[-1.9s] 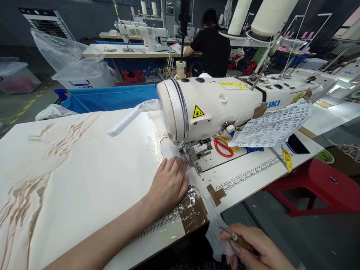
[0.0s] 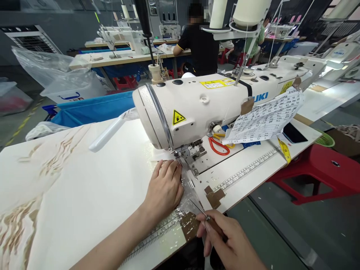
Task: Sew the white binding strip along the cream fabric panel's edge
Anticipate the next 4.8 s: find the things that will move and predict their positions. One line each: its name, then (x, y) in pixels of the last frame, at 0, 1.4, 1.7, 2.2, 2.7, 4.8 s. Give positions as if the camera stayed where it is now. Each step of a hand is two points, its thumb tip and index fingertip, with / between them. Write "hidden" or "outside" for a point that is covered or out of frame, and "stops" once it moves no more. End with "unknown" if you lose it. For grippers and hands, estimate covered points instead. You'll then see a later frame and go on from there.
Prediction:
wooden-handled awl: (208, 219) (196, 175) (189, 173) (188, 172) (188, 173) (220, 220)
sheer cream fabric panel: (190, 199) (185, 180) (181, 178) (182, 180) (182, 181) (202, 218)
left hand: (180, 179)/(182, 165) (176, 166)/(177, 166) (174, 166)/(176, 165) (176, 165)/(177, 163) (173, 163)/(174, 164) (171, 176)/(182, 164)
right hand: (205, 221)/(196, 224) (200, 182)/(194, 174) (196, 184)/(188, 175) (194, 181)/(187, 173) (194, 181)/(188, 173) (214, 225)/(205, 222)

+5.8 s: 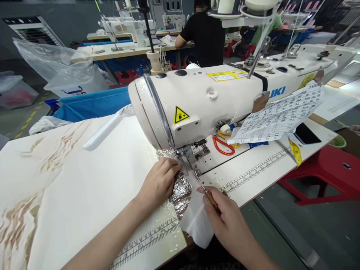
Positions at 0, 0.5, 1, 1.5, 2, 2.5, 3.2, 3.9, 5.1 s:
wooden-handled awl: (206, 193) (200, 184) (194, 187) (175, 229) (200, 175) (192, 171) (190, 171) (189, 170) (213, 224)
sheer cream fabric panel: (196, 208) (192, 202) (185, 198) (177, 193) (181, 182) (180, 181) (180, 183) (178, 184) (192, 207)
left hand: (173, 170)/(184, 167) (174, 172)/(184, 168) (173, 170)/(181, 161) (178, 161)/(178, 165) (176, 162)/(178, 163) (175, 161)/(177, 161) (177, 161)/(177, 162) (175, 161)/(174, 163) (179, 180)/(185, 166)
right hand: (206, 197)/(196, 192) (201, 191)/(193, 183) (197, 193)/(187, 184) (191, 229)/(172, 219) (200, 181)/(196, 171) (196, 180)/(190, 173) (194, 178)/(190, 173) (193, 178)/(189, 172) (222, 228)/(206, 215)

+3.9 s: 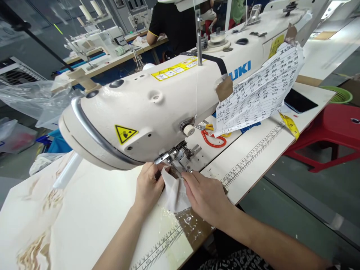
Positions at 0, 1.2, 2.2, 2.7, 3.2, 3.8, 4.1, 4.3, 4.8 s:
wooden-handled awl: (182, 174) (213, 226) (201, 205) (195, 199) (189, 190) (202, 189) (209, 183) stops
sheer cream fabric panel: (173, 191) (186, 218) (186, 209) (184, 202) (175, 197) (181, 193) (180, 189) (178, 188) (156, 173)
left hand: (166, 168)/(166, 170) (174, 187)/(177, 170) (174, 189)/(176, 169) (176, 191)/(178, 173) (162, 181)/(170, 168) (177, 189)/(178, 173) (179, 190)/(179, 174) stops
right hand: (187, 182)/(183, 176) (223, 228)/(204, 218) (209, 207)/(195, 200) (204, 203)/(190, 197) (196, 197)/(184, 188) (204, 194)/(194, 188) (207, 189)/(202, 188) (207, 188)/(202, 188) (208, 187)/(201, 184)

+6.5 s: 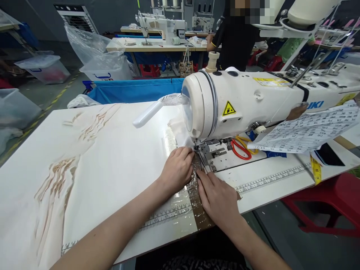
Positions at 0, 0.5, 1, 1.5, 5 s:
wooden-handled awl: (197, 171) (199, 181) (198, 184) (166, 183) (244, 229)
sheer cream fabric panel: hidden hidden outside (140, 203) (216, 192)
left hand: (191, 162)/(196, 153) (106, 208)/(121, 193) outside (169, 248)/(174, 247) (202, 175)/(202, 162)
right hand: (201, 181)/(196, 171) (202, 196)/(200, 176) (203, 198)/(197, 178) (154, 193)/(153, 178) (240, 232)/(225, 227)

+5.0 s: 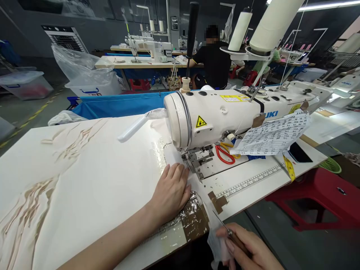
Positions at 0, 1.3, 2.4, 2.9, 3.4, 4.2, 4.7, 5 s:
wooden-handled awl: (231, 233) (219, 228) (206, 213) (198, 223) (196, 175) (194, 176) (194, 177) (197, 178)
sheer cream fabric panel: (204, 199) (198, 206) (194, 195) (188, 196) (186, 181) (185, 182) (186, 182) (189, 183)
left hand: (189, 183)/(190, 171) (184, 175)/(186, 162) (183, 175)/(188, 166) (182, 164)/(184, 165) (183, 165)/(183, 167) (182, 164)/(182, 164) (182, 163)/(181, 165) (181, 166)/(186, 166)
right hand: (226, 236)/(214, 234) (215, 228)/(203, 228) (205, 219)/(193, 212) (205, 226)/(190, 214) (200, 185)/(195, 176) (199, 183)/(193, 174) (198, 183)/(193, 176) (200, 188)/(197, 177)

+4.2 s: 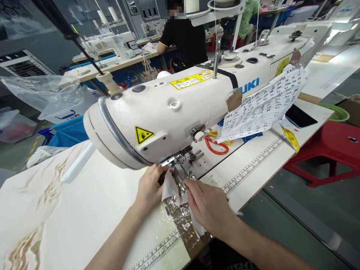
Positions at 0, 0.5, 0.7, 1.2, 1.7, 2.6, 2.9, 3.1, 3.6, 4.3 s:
wooden-handled awl: (184, 182) (184, 183) (187, 184) (216, 253) (217, 237) (219, 212) (215, 210) (206, 206) (194, 193) (188, 197)
sheer cream fabric panel: (175, 192) (177, 192) (179, 193) (195, 220) (201, 225) (202, 232) (199, 227) (195, 222) (188, 214) (180, 210)
left hand: (169, 172)/(170, 171) (168, 172)/(168, 174) (168, 176)/(173, 174) (170, 185)/(178, 174) (168, 188)/(177, 173) (167, 181)/(178, 175) (167, 184)/(178, 177) (164, 184)/(176, 175) (165, 184)/(174, 175) (168, 183)/(174, 171)
right hand: (191, 190)/(183, 181) (191, 189)/(184, 182) (193, 195)/(188, 183) (224, 258)/(208, 257) unknown

